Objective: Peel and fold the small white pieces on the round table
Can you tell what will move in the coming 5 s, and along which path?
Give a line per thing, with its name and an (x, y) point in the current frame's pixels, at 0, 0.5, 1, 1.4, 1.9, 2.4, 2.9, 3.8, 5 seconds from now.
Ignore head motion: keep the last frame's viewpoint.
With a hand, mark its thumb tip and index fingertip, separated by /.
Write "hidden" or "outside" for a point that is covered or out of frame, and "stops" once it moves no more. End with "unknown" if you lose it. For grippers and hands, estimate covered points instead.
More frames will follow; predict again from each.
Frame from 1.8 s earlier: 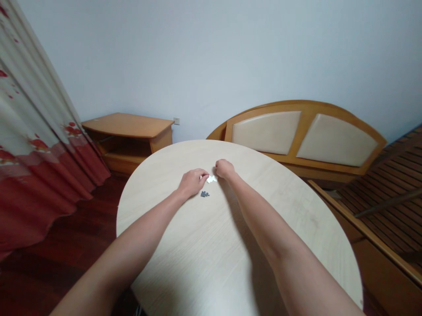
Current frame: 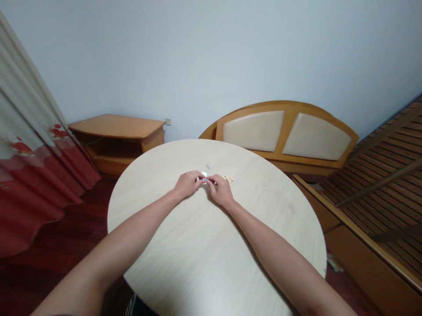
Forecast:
small grey-blue wrapped piece: (205, 178) (206, 179) (207, 180) (207, 178) (207, 178) (206, 179) (206, 179) (205, 179) (228, 187)
right hand: (207, 181)/(204, 181) (208, 182)/(206, 182) (209, 183)/(207, 183) (210, 181)/(206, 180) (209, 181)/(207, 182) (208, 182)/(206, 182) (207, 183)/(205, 182) (207, 182)/(205, 182) (231, 189)/(229, 192)

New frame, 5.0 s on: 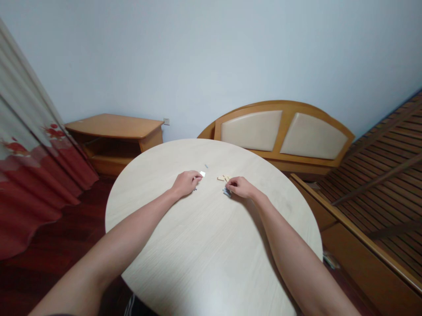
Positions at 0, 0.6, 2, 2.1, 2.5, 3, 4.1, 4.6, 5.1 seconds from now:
small grey wrapped piece: (206, 166) (206, 166) (204, 179) stops
right hand: (230, 188)/(227, 191) (218, 170)/(218, 172) (208, 181)/(202, 181) stops

